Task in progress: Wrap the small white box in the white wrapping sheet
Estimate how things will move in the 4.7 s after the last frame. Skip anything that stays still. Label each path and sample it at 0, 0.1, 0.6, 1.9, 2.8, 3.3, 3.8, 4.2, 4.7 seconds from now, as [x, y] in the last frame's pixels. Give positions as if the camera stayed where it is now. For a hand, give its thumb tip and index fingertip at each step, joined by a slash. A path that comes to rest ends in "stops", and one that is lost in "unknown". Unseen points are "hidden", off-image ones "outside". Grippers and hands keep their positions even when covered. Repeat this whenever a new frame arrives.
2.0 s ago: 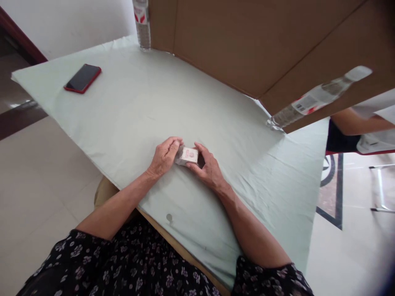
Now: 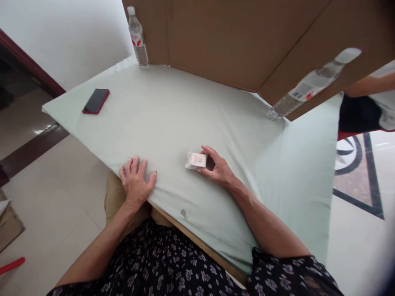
white wrapping sheet: [195, 161] [196, 161] [194, 160] [195, 162] [196, 162] [196, 161] [196, 151] [195, 147] [198, 150]
left hand: [153, 171]/[147, 160] [153, 172]/[147, 161] [191, 171]/[188, 145] [189, 168]/[188, 145] [188, 170]/[191, 146] [195, 170]/[189, 146] [198, 172]/[193, 147] [189, 149]/[192, 150] [189, 139]/[193, 139]
right hand: [198, 169]/[199, 146] [198, 169]/[200, 147] [195, 169]/[198, 146] [198, 167]/[198, 151] [200, 150]/[198, 154] [199, 146]/[198, 151] [199, 121]/[199, 127] [199, 110]/[199, 117] [192, 152]/[198, 147]

